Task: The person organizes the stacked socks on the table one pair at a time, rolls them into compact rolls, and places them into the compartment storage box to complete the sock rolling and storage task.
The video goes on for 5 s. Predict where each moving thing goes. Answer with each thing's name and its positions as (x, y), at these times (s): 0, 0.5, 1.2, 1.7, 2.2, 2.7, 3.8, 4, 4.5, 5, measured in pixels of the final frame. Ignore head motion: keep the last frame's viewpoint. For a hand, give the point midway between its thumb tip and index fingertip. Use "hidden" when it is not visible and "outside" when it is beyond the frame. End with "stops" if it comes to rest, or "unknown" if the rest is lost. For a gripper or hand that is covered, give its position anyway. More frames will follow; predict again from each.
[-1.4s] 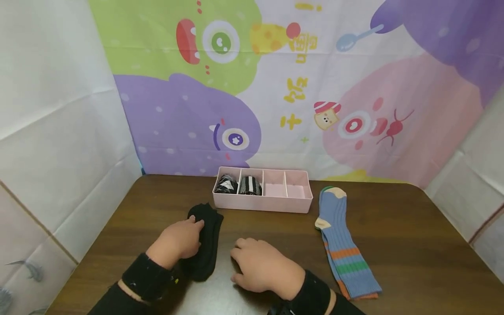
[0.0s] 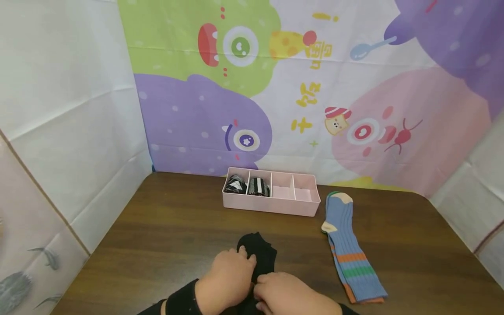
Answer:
pair of black socks: (261, 261) (266, 255) (268, 253) (270, 252) (269, 249) (266, 246) (266, 250) stops
left hand: (252, 267) (256, 285) (261, 283) (256, 283) (259, 278) (257, 275) (259, 276) (258, 278) (259, 273) (259, 270)
right hand: (256, 298) (261, 287) (264, 282) (266, 291) (264, 281) (266, 273) (265, 277) (264, 280) (265, 276) (265, 281)

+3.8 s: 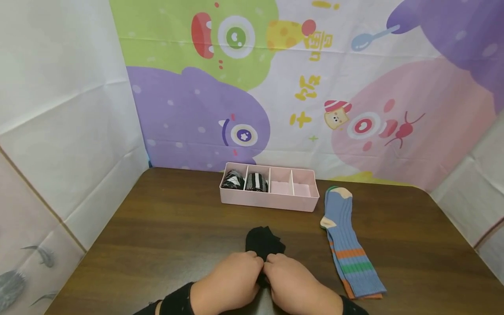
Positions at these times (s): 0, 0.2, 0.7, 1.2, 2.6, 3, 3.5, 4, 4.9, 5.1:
pair of black socks: (264, 247) (265, 250) (263, 248) (264, 249) (262, 250) (261, 252) (261, 252) (260, 253) (260, 259) (261, 259)
left hand: (257, 273) (255, 275) (256, 270) (256, 267) (252, 262) stops
right hand: (262, 273) (261, 277) (263, 273) (262, 278) (263, 269) (262, 265) (264, 260) (263, 265) (263, 268) (264, 269)

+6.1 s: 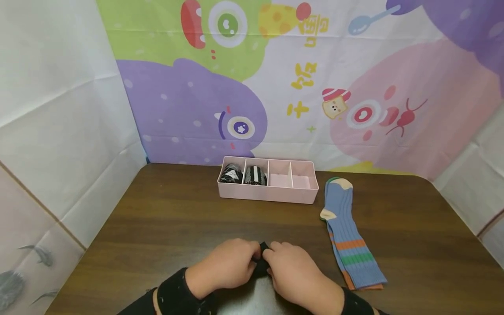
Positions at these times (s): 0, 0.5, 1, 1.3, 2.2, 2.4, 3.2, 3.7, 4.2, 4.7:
left hand: (255, 258) (258, 258) (258, 256) (255, 259) (258, 260) (257, 257) (254, 252) (252, 248) (251, 245) (251, 253)
right hand: (264, 262) (264, 259) (265, 256) (264, 257) (265, 257) (266, 257) (265, 247) (263, 252) (262, 249) (262, 248)

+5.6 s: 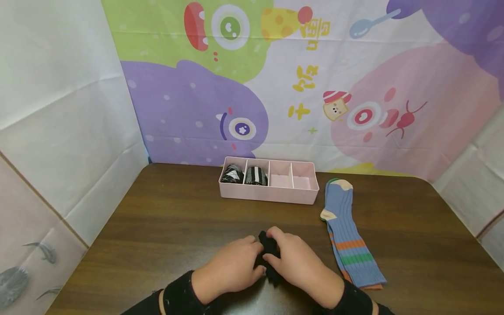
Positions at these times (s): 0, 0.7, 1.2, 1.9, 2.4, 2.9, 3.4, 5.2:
pair of black socks: (270, 254) (281, 248) (280, 249) (281, 249) (281, 248) (273, 252) (278, 209) hidden
left hand: (261, 258) (266, 258) (252, 223) (222, 161) (228, 163) stops
right hand: (262, 243) (277, 253) (275, 249) (276, 249) (276, 249) (273, 257) (281, 220) unknown

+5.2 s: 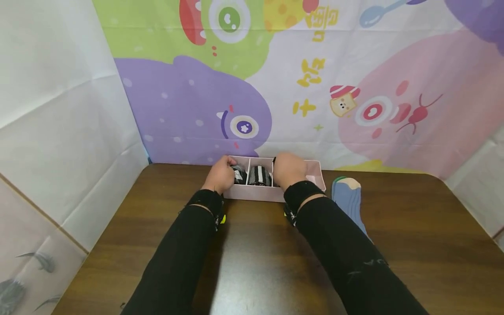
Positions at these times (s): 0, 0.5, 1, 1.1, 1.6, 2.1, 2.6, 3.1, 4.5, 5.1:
pair of blue socks with orange and green stripes: (350, 207) (350, 207) (350, 207) (350, 207) (350, 207) (350, 207) (350, 207) (350, 207) (350, 238) (342, 250)
left hand: (230, 165) (231, 165) (230, 165) (230, 165) (231, 165) (231, 166) (230, 167) (269, 172) (345, 282) (330, 291)

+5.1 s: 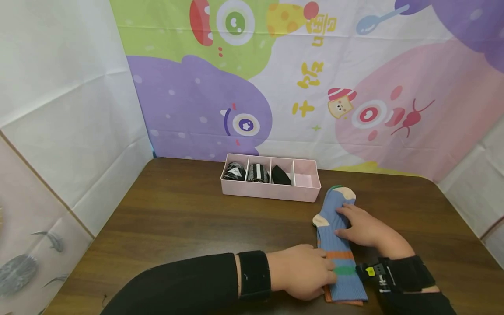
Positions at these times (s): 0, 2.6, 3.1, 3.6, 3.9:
pair of blue socks with orange and green stripes: (334, 242) (267, 254) stops
left hand: (322, 282) (271, 311) (266, 312) (271, 310) (273, 303)
right hand: (329, 217) (286, 300) (279, 303) stops

